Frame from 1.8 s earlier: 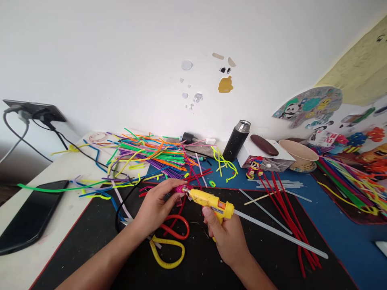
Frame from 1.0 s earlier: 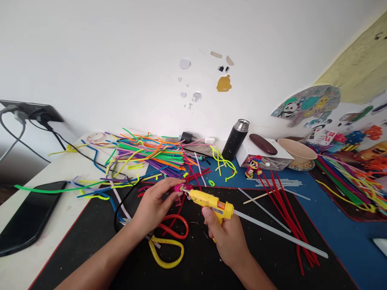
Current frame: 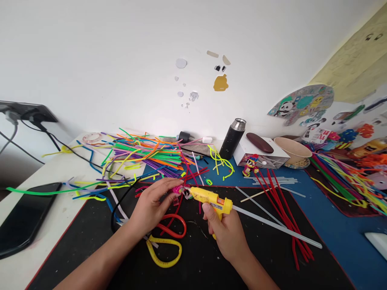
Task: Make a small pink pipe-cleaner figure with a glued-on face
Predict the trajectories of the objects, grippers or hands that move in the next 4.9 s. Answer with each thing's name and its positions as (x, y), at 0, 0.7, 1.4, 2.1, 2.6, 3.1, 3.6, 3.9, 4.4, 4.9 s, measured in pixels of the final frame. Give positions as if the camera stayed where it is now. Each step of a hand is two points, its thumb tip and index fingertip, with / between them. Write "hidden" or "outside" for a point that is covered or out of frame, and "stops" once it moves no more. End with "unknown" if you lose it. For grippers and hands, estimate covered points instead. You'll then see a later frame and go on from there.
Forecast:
yellow hot glue gun: (212, 202) (236, 204) (233, 206) (228, 215) (223, 223) stops
pink pipe-cleaner figure body: (177, 190) (163, 174) (168, 179) (167, 180) (169, 181) (172, 182) (174, 186) (174, 186) (181, 190) (182, 193)
small figure face with pink hair: (187, 194) (187, 194) (187, 194) (187, 194) (187, 193) (186, 193) (186, 195) (185, 193) (185, 180) (184, 182)
left hand: (176, 192)/(184, 183) (167, 174)/(168, 171) (172, 180)/(175, 178) (172, 179)/(174, 178) (173, 179)/(175, 179) (176, 182)/(177, 182) (180, 185)/(181, 184) (179, 184)/(180, 186) (186, 193)/(185, 194) (188, 195)/(187, 195)
right hand: (204, 202)/(206, 221) (233, 198)/(222, 202) (232, 212)/(227, 228) (204, 190)/(213, 201) (193, 195)/(185, 182) (187, 200)/(183, 188) (187, 192)/(185, 191) (187, 190)/(186, 188) (190, 174)/(191, 172) (188, 176)/(189, 173)

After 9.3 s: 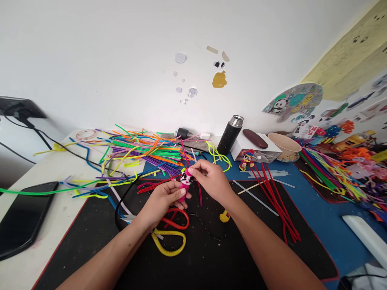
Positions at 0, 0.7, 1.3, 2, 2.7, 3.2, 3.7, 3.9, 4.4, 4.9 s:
pink pipe-cleaner figure body: (184, 189) (184, 189) (183, 189) (183, 189) (182, 189) (176, 180) (174, 181) stops
small figure face with pink hair: (186, 177) (185, 177) (185, 177) (185, 177) (185, 176) (177, 167) (171, 165) stops
left hand: (190, 190)/(186, 191) (189, 189)/(186, 191) (189, 189)/(186, 190) (188, 190)/(186, 191) (189, 188)/(184, 188) (181, 181)/(178, 181) (178, 178)/(175, 179) (179, 179)/(176, 181) (178, 176)/(177, 184) (178, 177)/(180, 181)
right hand: (189, 169)/(190, 174) (189, 169)/(189, 173) (189, 169)/(189, 173) (189, 169)/(189, 174) (189, 168)/(187, 171) (192, 168)/(189, 161) (179, 184)/(178, 181) (174, 189)/(173, 186) (172, 191)/(174, 190) (171, 192)/(173, 191)

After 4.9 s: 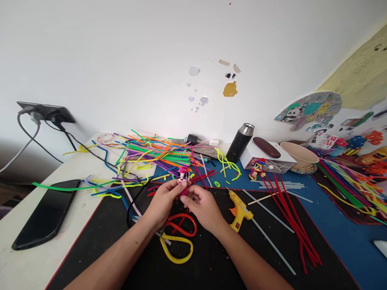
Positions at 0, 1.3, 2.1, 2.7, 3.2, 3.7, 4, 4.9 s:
pink pipe-cleaner figure body: (184, 188) (183, 201) (182, 200) (183, 199) (185, 198) stops
small figure face with pink hair: (183, 172) (180, 185) (179, 186) (179, 187) (181, 187) stops
left hand: (188, 182)/(189, 187) (180, 175)/(181, 176) (180, 175)/(181, 177) (181, 177)/(182, 178) stops
right hand: (181, 197)/(182, 196) (182, 202)/(181, 204) (179, 198)/(180, 202) (180, 196)/(181, 202) stops

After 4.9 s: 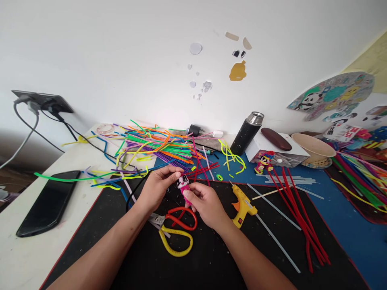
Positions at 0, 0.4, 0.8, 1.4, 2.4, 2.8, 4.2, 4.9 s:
pink pipe-cleaner figure body: (186, 193) (186, 193) (185, 192) (190, 186) (191, 185) (190, 185) (194, 189) (194, 190)
small figure face with pink hair: (183, 180) (183, 180) (181, 180) (187, 170) (190, 168) (189, 168) (201, 178) (200, 179)
left hand: (182, 173)/(183, 172) (183, 172)/(183, 171) (182, 171)/(182, 169) (172, 163)/(179, 162) (191, 183)/(191, 183) (190, 181)/(190, 181) (196, 189)/(195, 186) (198, 190)/(195, 190)
right hand: (183, 191)/(182, 195) (182, 190)/(182, 194) (182, 190)/(182, 194) (188, 183)/(186, 186) (189, 184)/(187, 186) (189, 184)/(186, 186) (206, 172)/(205, 175) (206, 172)/(206, 178)

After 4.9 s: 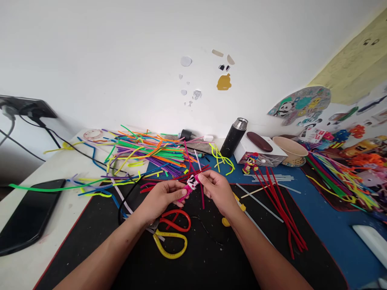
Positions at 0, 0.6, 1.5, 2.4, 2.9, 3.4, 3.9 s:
right hand: (198, 174)/(198, 180) (195, 173)/(197, 179) (194, 172)/(196, 178) (195, 170)/(195, 176) (196, 171)/(194, 176) (195, 170)/(193, 175) (200, 170)/(195, 172)

